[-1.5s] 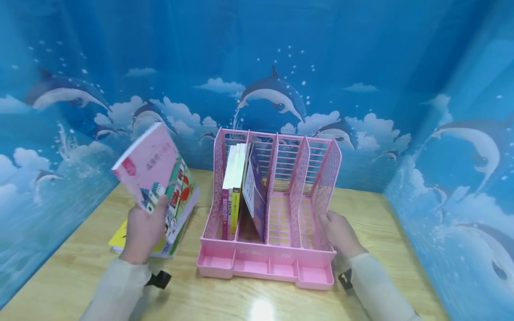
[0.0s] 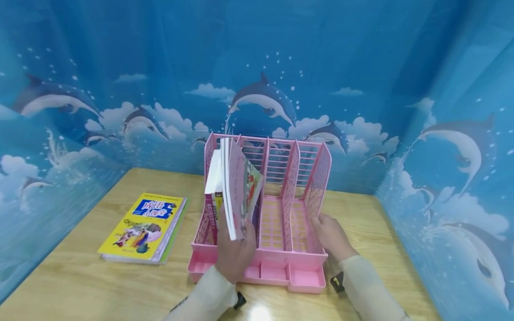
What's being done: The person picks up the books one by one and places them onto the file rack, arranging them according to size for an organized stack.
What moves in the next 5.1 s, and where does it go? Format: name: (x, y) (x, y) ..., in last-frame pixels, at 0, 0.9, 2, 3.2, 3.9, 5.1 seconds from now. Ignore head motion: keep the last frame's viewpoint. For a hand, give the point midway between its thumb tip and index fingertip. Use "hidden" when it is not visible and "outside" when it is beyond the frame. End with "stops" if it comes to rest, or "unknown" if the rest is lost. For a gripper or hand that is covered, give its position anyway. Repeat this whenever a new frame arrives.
large pink picture book: (241, 187) (265, 191) (244, 184) (238, 186) stops
yellow book with blue title: (145, 226) (145, 226) (145, 226) (145, 226) (129, 226) (95, 187)
left hand: (243, 206) (265, 209) (241, 189) unknown

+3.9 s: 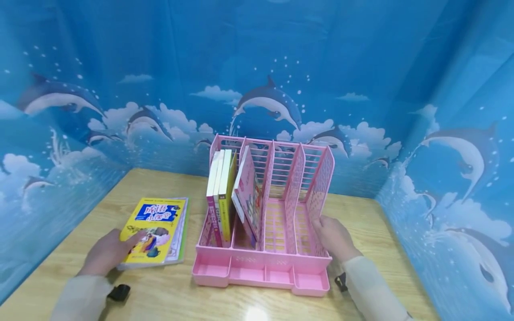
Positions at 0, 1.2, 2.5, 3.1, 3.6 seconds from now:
yellow book with blue title: (152, 231) (137, 195) (264, 220) (292, 208) (285, 201)
left hand: (129, 234) (126, 211) (277, 214) (293, 215) (286, 207)

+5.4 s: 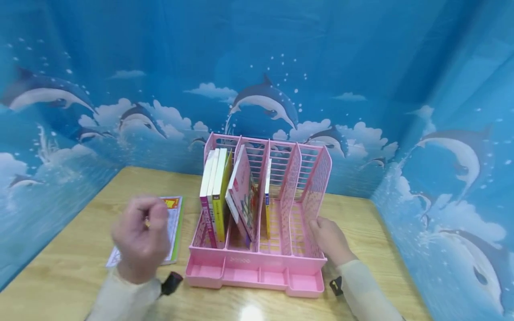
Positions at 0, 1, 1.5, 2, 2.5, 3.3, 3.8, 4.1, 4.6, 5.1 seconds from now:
lavender book with red title banner: (167, 223) (167, 223) (146, 230) (145, 232) (138, 234) (139, 205) (110, 194) (202, 218) (287, 196) (289, 207)
left hand: (168, 205) (135, 235) (133, 234) (133, 235) (124, 232) (135, 221) (133, 203) (221, 213) (281, 211) (291, 218)

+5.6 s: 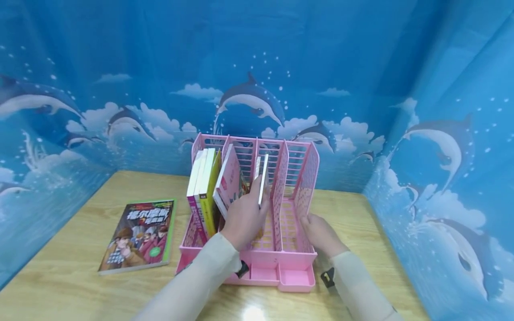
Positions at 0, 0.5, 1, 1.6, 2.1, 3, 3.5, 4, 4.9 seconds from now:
lavender book with red title banner: (263, 185) (276, 189) (259, 177) (258, 180) (253, 189) stops
dark detective book with green spine: (140, 235) (140, 235) (140, 235) (140, 235) (140, 235) (140, 235) (140, 235) (128, 235) (116, 205)
left hand: (265, 184) (274, 197) (273, 194) (267, 197) (164, 199) (128, 235) (126, 233) (125, 233) (121, 214)

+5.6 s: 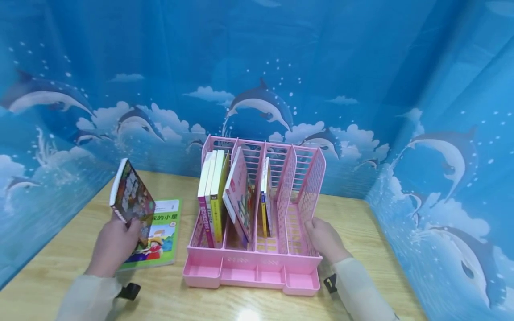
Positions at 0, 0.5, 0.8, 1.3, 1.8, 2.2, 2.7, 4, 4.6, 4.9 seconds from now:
dark detective book with green spine: (134, 202) (195, 199) (248, 197) (291, 183) (292, 197) (289, 192) (271, 179) (270, 199) stops

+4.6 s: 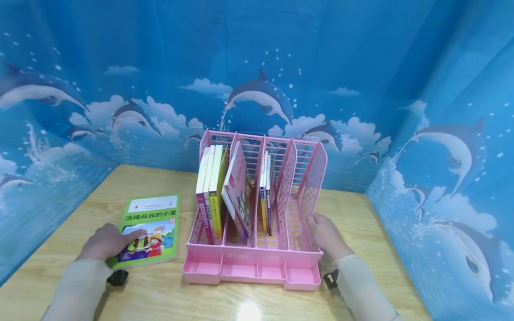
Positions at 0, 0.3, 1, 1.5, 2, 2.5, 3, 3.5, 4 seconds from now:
green storybook: (147, 231) (147, 231) (146, 233) (139, 217) (144, 225) (235, 217) (290, 183) (286, 182) (281, 174)
left hand: (133, 238) (133, 238) (130, 233) (114, 220) (142, 230) (238, 221) (284, 195) (285, 191) (281, 185)

